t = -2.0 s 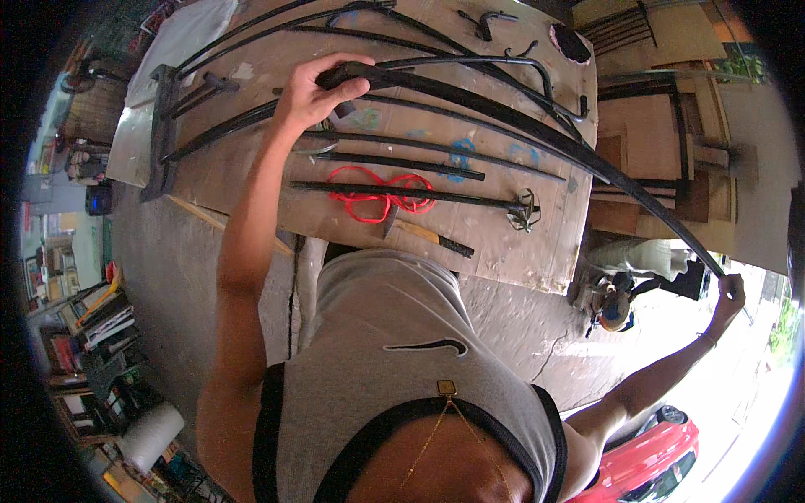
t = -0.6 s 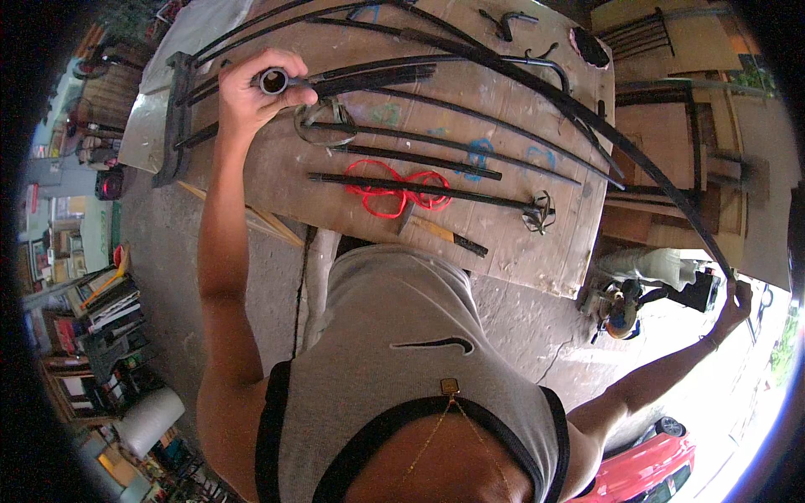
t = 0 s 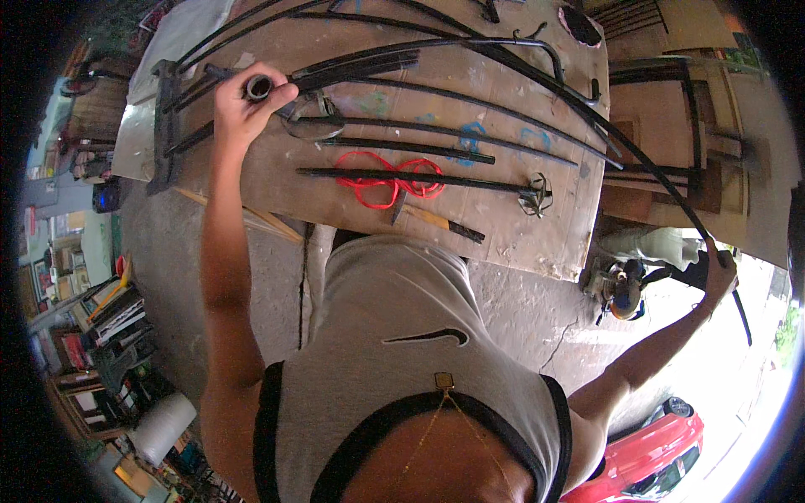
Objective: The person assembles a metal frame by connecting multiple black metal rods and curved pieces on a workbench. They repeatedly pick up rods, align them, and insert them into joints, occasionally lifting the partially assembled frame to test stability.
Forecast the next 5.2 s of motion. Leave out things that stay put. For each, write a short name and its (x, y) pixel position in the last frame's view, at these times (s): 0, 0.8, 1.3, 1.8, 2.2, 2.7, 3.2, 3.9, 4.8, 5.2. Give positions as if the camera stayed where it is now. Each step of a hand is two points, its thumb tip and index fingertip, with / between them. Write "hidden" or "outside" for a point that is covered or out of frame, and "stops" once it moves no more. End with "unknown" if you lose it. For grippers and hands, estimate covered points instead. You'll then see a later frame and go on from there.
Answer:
black T-shaped pipe connector: (258, 88) (279, 196) (296, 183) (300, 162) (293, 163) (293, 184) (315, 212) (303, 186) (351, 255) (236, 180)
long black metal rod: (585, 109) (510, 87) stops
shorter black metal tube: (413, 146) (413, 146) (413, 146) (416, 153) (417, 163) (417, 176) (425, 202) (425, 179) (481, 249) (556, 193)
left hand: (296, 87)/(279, 87) (299, 186)/(285, 199) (317, 181)/(301, 179) (323, 167)/(312, 149) (320, 175)/(313, 147) (321, 193)/(314, 157) (331, 220)/(322, 189) (301, 202)/(301, 172) (347, 275)/(344, 256) (233, 199)/(228, 173)
right hand: (707, 241)/(712, 256) (581, 137)/(595, 133) (433, 155)/(434, 140) (482, 170)/(488, 157) (488, 180)/(493, 158) (485, 187)/(491, 167) (478, 204)/(492, 203) (452, 191)/(486, 175) (414, 272)/(447, 245) (514, 183)/(529, 186)

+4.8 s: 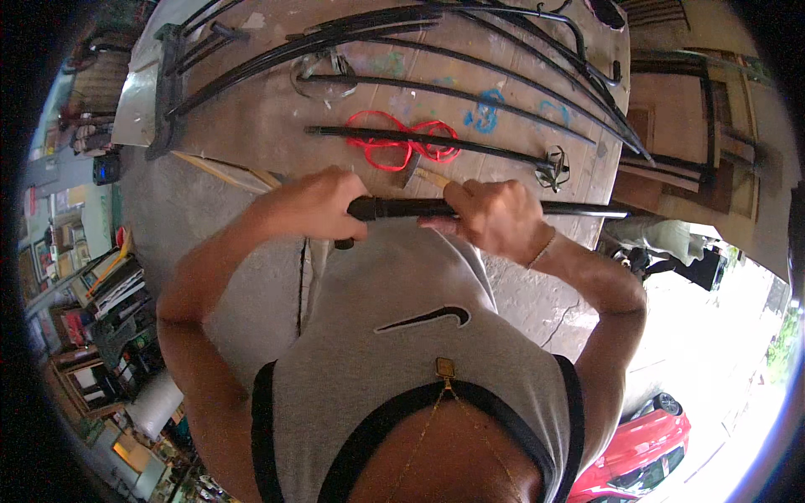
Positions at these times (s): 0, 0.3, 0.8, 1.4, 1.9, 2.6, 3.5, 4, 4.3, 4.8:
black T-shaped pipe connector: (361, 209) (241, 132) (314, 139) (304, 157) (306, 134) (308, 125) (316, 111) (308, 96) (314, 99) (322, 131)
shorter black metal tube: (503, 207) (577, 162) (479, 101) (474, 110) stops
black metal tube: (438, 141) (438, 141) (438, 141) (434, 139) (428, 118) (584, 101) (505, 166) (499, 158) (513, 165) (531, 192)
small olive strap loop: (552, 169) (552, 169) (552, 169) (552, 169) (553, 166) (566, 147) stops
left hand: (356, 230)/(353, 210) (236, 152)/(233, 125) (328, 145)/(316, 136) (318, 161)/(305, 153) (318, 131)/(310, 134) (320, 120)/(303, 117) (333, 112)/(330, 98) (328, 107)/(330, 82) (335, 121)/(341, 91) (350, 156)/(356, 119)
right hand: (429, 229)/(465, 203) (535, 147)/(549, 153) (436, 109)/(440, 89) (446, 149)/(446, 130) (431, 133)/(441, 113) (662, 90)/(643, 71) (527, 188)/(531, 179) (536, 190)/(539, 176) (550, 194)/(557, 177) (550, 216)/(566, 202)

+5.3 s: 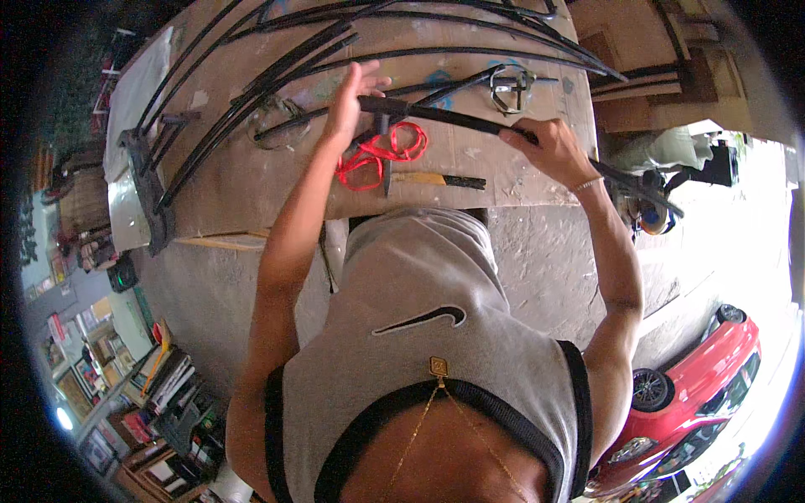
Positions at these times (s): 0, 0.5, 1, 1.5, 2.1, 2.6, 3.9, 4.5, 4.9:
black T-shaped pipe connector: (381, 108) (501, 36) (456, 66) (431, 64) (404, 93) (355, 88) (309, 211) (334, 153) (325, 158)
shorter black metal tube: (434, 96) (407, 100) (301, 70) (243, 99) (207, 135) (217, 129) (201, 241) (224, 189) (217, 200)
black metal tube: (547, 141) (600, 125) (600, 125) (593, 110) (590, 111) (554, 87) (486, 186) (472, 126) (456, 120)
left hand: (348, 65)/(381, 67) (431, 98)/(437, 83) (302, 80)/(276, 72) (253, 105)/(228, 91) (248, 135)/(208, 129) (276, 112)/(247, 110) (318, 235)/(319, 213) (339, 162)/(339, 144) (334, 164)/(324, 151)
right hand: (504, 138)/(516, 137) (594, 122)/(598, 127) (585, 123)/(589, 116) (576, 110)/(577, 100) (567, 119)/(576, 94) (513, 99)/(536, 78) (451, 206)/(486, 184) (445, 113)/(460, 114) (393, 123)/(392, 101)

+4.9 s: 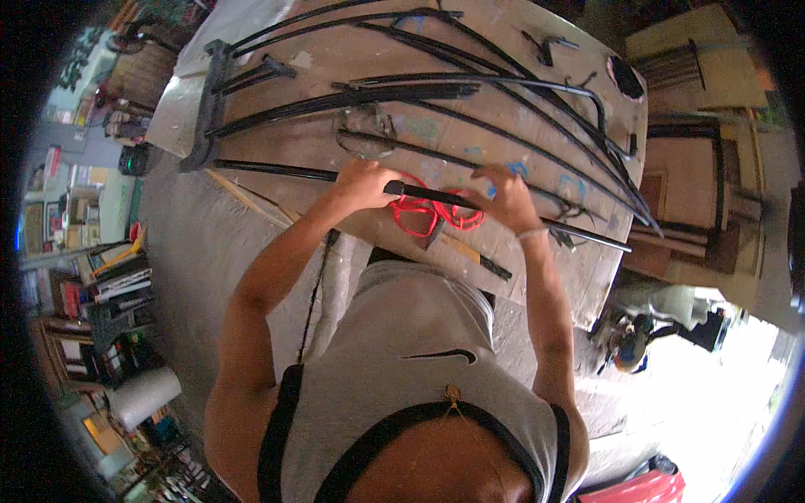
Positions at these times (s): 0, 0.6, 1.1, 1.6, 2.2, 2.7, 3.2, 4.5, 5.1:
black T-shaped pipe connector: (392, 187) (459, 127) (515, 156) (428, 84) (307, 65) (336, 30) (358, 31) (204, 36) (201, 29)
shorter black metal tube: (283, 170) (347, 63) (420, 20) outside (214, 38) (223, 26) (237, 24) (156, 50) (139, 54)
black metal tube: (516, 215) (556, 204) (554, 255) (468, 162) (351, 85) (394, 36) (419, 38) (289, 10) (304, 4)
black rack end frame with base and three poles: (248, 75) (248, 75) (243, 74) (168, 66) (145, 86) (145, 86) (144, 85) (134, 80) (133, 75)
left hand: (398, 197)/(394, 181) (248, 54)/(237, 51) (277, 58)/(264, 54) (149, 19)/(156, 30) (102, 55)/(113, 58) (95, 57)/(100, 73) (104, 51)/(103, 71) (91, 108)/(88, 102) (207, 37)/(204, 25)
right hand: (468, 193)/(476, 173) (513, 180)/(527, 167) (530, 223)/(544, 226) (440, 135)/(466, 159) (313, 84)/(365, 95) (348, 42)/(407, 42) (378, 32)/(435, 66) (235, 30)/(276, 29) (307, 107)/(316, 96)

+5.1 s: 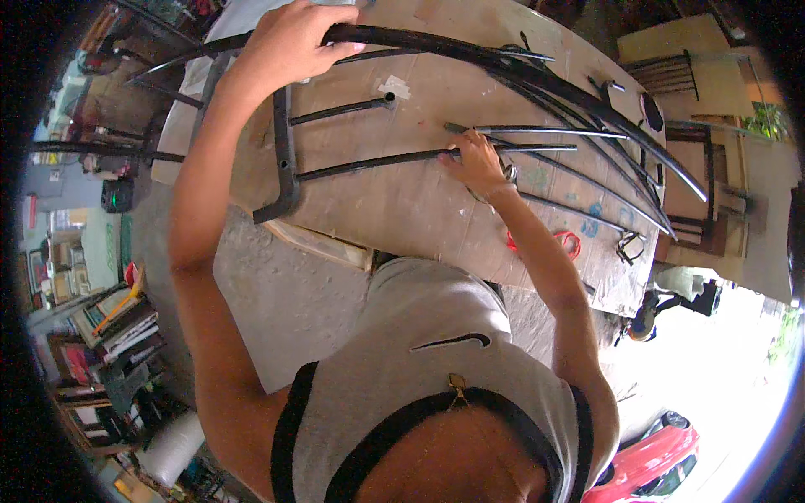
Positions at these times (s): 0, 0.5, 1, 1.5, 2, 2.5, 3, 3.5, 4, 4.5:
black T-shaped pipe connector: (340, 34) (337, 30) (310, 26) (295, 22) (253, 25) (290, 22) (328, 36) (333, 38) (354, 43) (380, 48)
shorter black metal tube: (201, 52) (200, 45) (175, 56) (172, 56) (163, 57) (198, 48) (217, 51) (221, 50) (237, 50) (254, 45)
black metal tube: (560, 88) (576, 86) (553, 65) (587, 79) (597, 75) (564, 71) (554, 96) (558, 102) (566, 109) (595, 128)
black rack end frame with base and three poles: (342, 109) (338, 98) (320, 95) (334, 76) (608, 136) (737, 281) (739, 310) (735, 313) (729, 303) (652, 212)
left hand: (358, 51)/(339, 28) (371, 48)/(344, 25) (340, 37)/(327, 16) (333, 36)/(304, 19) (288, 34)/(259, 20) (318, 30)/(286, 18) (360, 50)/(322, 37) (369, 54)/(329, 38) (389, 56)/(349, 42) (416, 62)/(372, 45)
right hand: (443, 157)/(451, 145) (450, 146)/(452, 134) (480, 120)/(514, 96) (556, 48)/(603, 58) (758, 227)/(763, 221) unknown

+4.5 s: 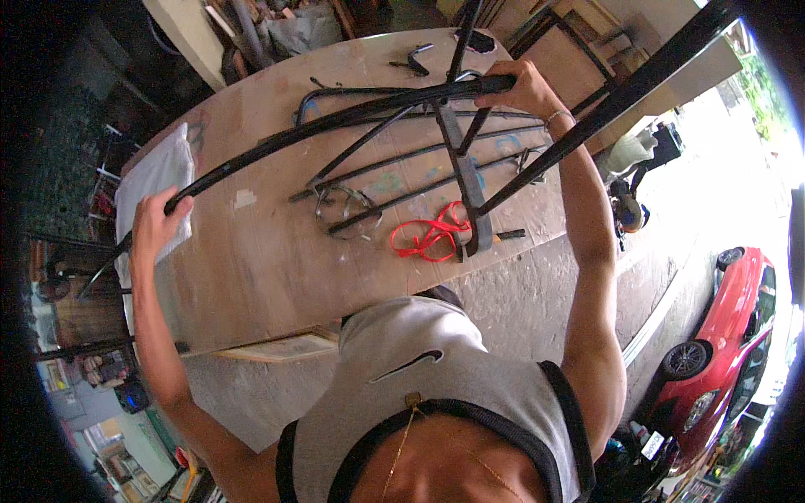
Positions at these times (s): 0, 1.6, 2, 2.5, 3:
black T-shaped pipe connector: (172, 205) (162, 223) (154, 229) (154, 230) (161, 227)
shorter black metal tube: (113, 255) (106, 277) stops
black metal tube: (333, 121) (301, 148) (299, 147) (297, 151) (290, 156)
black rack end frame with base and three poles: (475, 126) (489, 143) (483, 145) stops
left hand: (193, 197)/(171, 204) (167, 202)/(158, 225) (148, 214)/(153, 220) (141, 230)/(151, 224) (148, 209)/(148, 226)
right hand: (480, 100)/(488, 85) (511, 109)/(508, 93) (505, 111)/(503, 97) (511, 110)/(503, 95) (511, 107)/(511, 97)

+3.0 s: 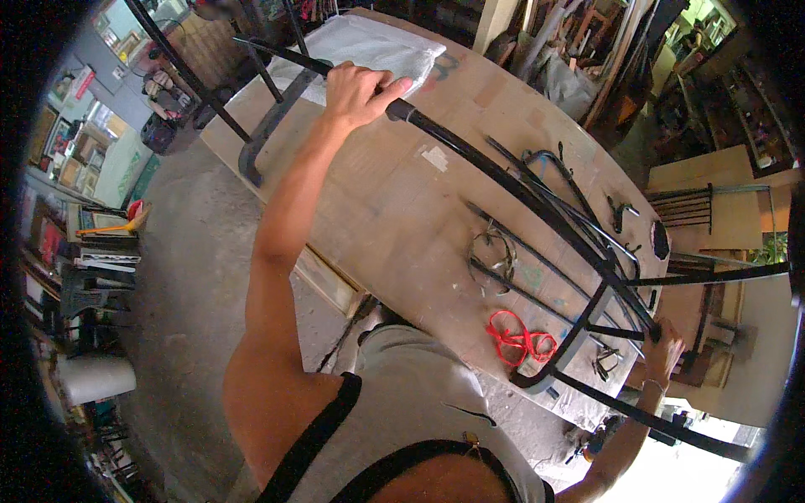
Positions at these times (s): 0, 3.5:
black rack end frame with base and three poles: (267, 75) (134, 436)
black rack end frame with base and three poles: (614, 332) (168, 285)
right hand: (651, 331)/(658, 326) (55, 161)/(79, 187)

